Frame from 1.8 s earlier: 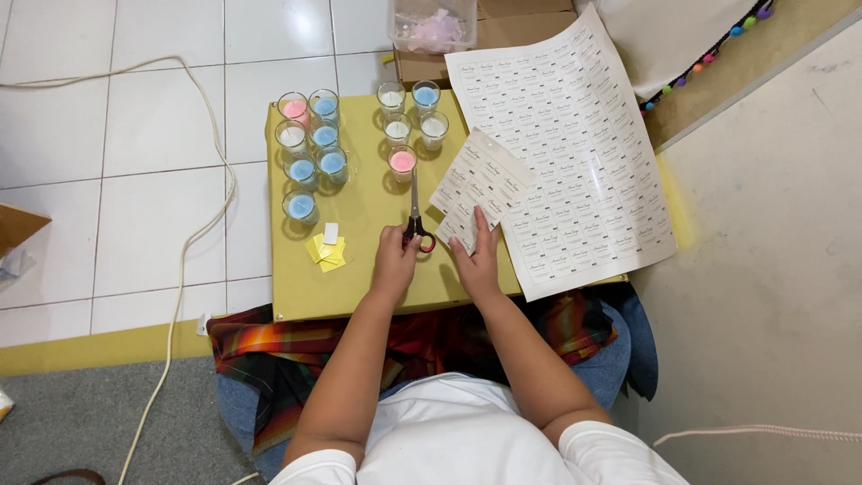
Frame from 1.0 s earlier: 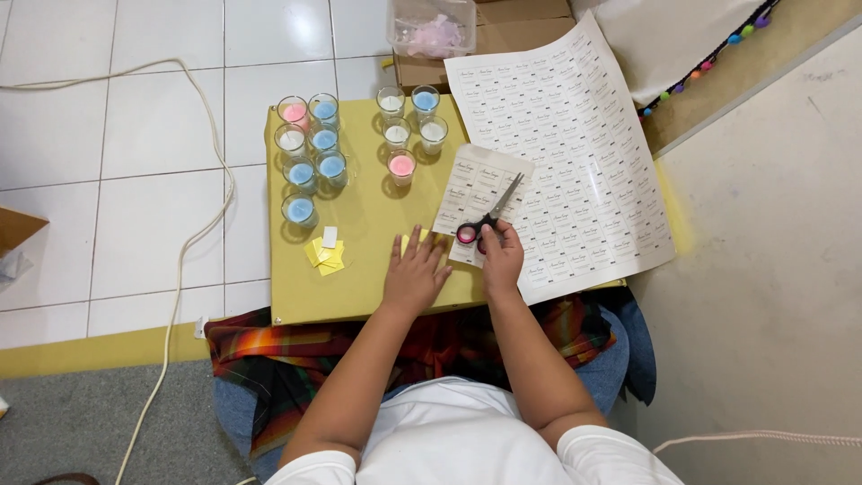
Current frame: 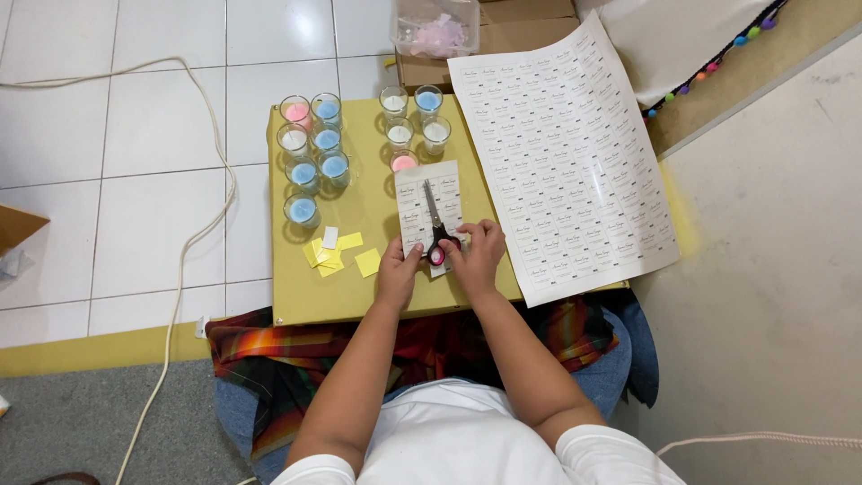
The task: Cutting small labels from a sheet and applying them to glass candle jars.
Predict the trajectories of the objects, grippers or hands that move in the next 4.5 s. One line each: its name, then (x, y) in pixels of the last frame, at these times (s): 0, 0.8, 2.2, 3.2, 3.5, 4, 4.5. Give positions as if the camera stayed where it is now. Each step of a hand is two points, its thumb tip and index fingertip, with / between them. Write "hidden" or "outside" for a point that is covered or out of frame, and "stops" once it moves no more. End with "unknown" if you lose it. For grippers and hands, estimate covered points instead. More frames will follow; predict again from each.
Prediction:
black and pink scissors: (438, 229) (452, 239) (434, 266) stops
small label sheet: (430, 213) (427, 212) (411, 197) stops
left hand: (419, 245)/(416, 230) (408, 241)/(398, 226) (407, 250)/(398, 223) stops
right hand: (440, 239)/(461, 231) (444, 265)/(450, 242) (433, 293)/(434, 277) stops

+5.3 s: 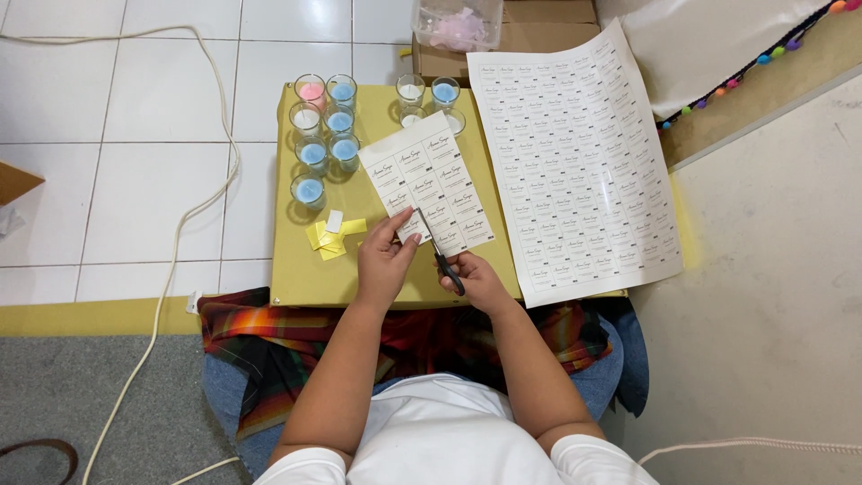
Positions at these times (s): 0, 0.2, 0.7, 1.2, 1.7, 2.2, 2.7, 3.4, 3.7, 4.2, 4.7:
small label sheet: (426, 185) (426, 184) (427, 183) (416, 203) (379, 178) (394, 188) (403, 192) stops
left hand: (416, 238)/(408, 206) (416, 239)/(408, 207) (416, 240)/(406, 209) (406, 231)/(404, 235) (405, 218)/(402, 209) (409, 224)/(409, 221) (420, 225)/(424, 241) (419, 228)/(420, 238) (417, 228)/(418, 237) (420, 226)/(419, 231) (422, 224)/(419, 227)

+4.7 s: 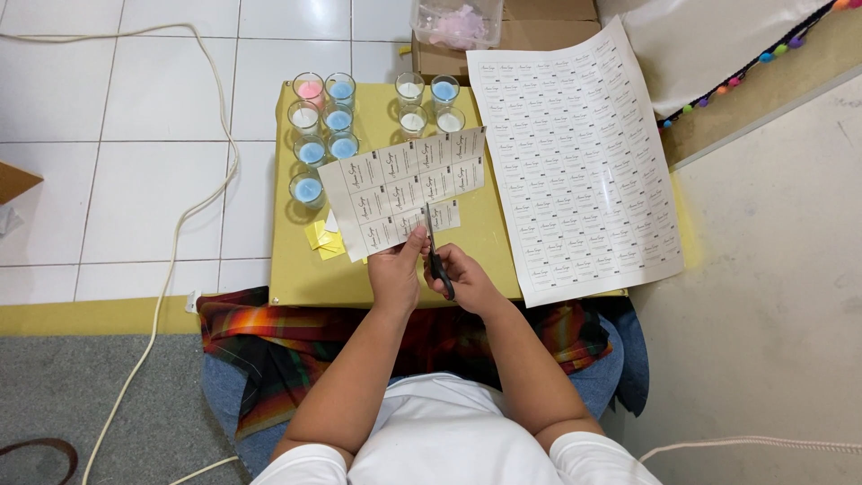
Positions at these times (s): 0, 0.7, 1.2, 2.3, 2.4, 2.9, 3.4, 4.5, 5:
black and pink scissors: (434, 252) (434, 251) (436, 249) (437, 249) (437, 248) (448, 246) (510, 229) (510, 232) (464, 234)
small label sheet: (401, 190) (402, 190) (413, 194) (411, 192) (411, 192) (397, 183) (430, 209) (441, 206) (441, 206)
single cut label: hidden hidden hidden (453, 223) (453, 223) (453, 223) (453, 223) (431, 224) (400, 215)
left hand: (422, 224)/(419, 226) (423, 224)/(421, 228) (429, 229)/(426, 233) (430, 224)/(428, 230) (429, 225)/(427, 231) (413, 221)/(416, 228) (431, 241)/(429, 251) (415, 235)/(400, 211) (413, 232)/(411, 220)
right hand: (425, 283)/(428, 264) (426, 280)/(429, 265) (426, 278)/(430, 264) (426, 275)/(430, 261) (426, 275)/(431, 260) (433, 270)/(433, 246) (477, 230)/(501, 221) (482, 235)/(500, 224) (446, 256)/(449, 231)

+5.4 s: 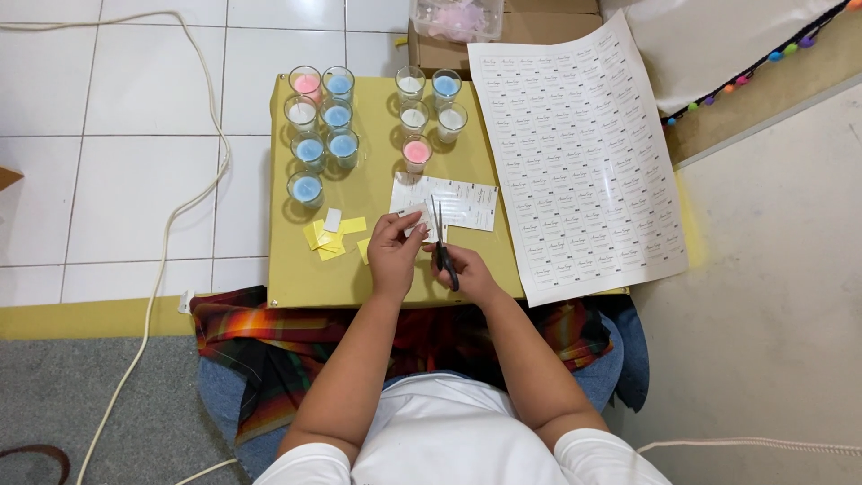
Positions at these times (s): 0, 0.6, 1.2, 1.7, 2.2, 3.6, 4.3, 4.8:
single cut label: (418, 218) (446, 213) (461, 208) (461, 208) (458, 208) (453, 209) (461, 207) (467, 211)
right hand: (434, 273)/(429, 251) (433, 278)/(431, 270) (434, 280)/(430, 265) (435, 280)/(429, 258) (435, 279)/(430, 262) (434, 276)/(431, 261) (438, 264)/(433, 243) (436, 259)/(434, 242)

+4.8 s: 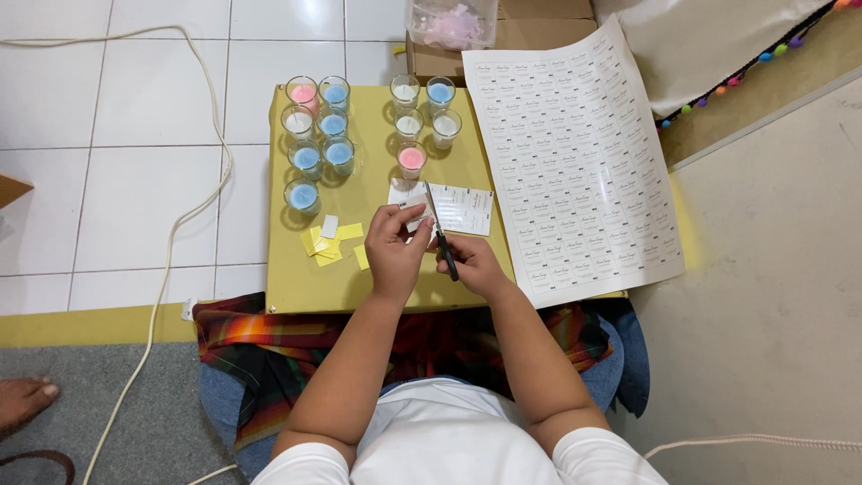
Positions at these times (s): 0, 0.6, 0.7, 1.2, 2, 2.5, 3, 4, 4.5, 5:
single cut label: (418, 214) (417, 210) (413, 209) (406, 208) (404, 197) (409, 202) stops
left hand: (428, 221)/(420, 205) (424, 216)/(418, 200) (420, 215)/(410, 196) (406, 212)/(398, 181) (410, 209)/(387, 182) (414, 212)/(403, 189) stops

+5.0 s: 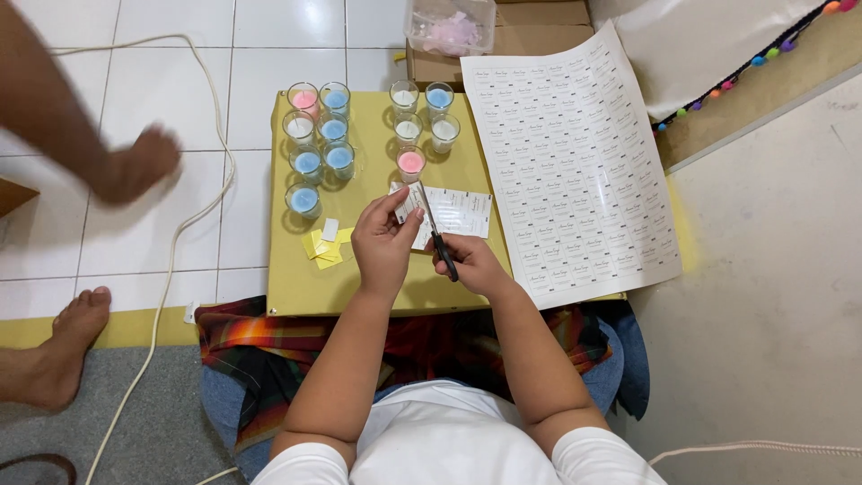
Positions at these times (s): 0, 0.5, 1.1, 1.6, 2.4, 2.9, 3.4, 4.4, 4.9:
black and pink scissors: (436, 234) (438, 234) (439, 231) (442, 228) (453, 230) (453, 227) (462, 214) stops
single cut label: (409, 203) (413, 207) (417, 208) (418, 207) (413, 212) (398, 216) (396, 216) (419, 215) (420, 213)
left hand: (417, 211)/(404, 187) (420, 215)/(407, 191) (424, 218)/(412, 193) (424, 216)/(412, 192) (396, 216)/(399, 207) (390, 219)/(382, 215) (394, 223)/(390, 217) (417, 219)/(417, 220) (421, 210)/(422, 201)
right hand: (432, 267)/(429, 254) (433, 268)/(430, 252) (435, 266)/(432, 251) (434, 262)/(431, 248) (467, 258)/(475, 231) (464, 250)/(475, 228) (467, 228)/(467, 215) (426, 211)/(426, 210) (429, 212)/(427, 209)

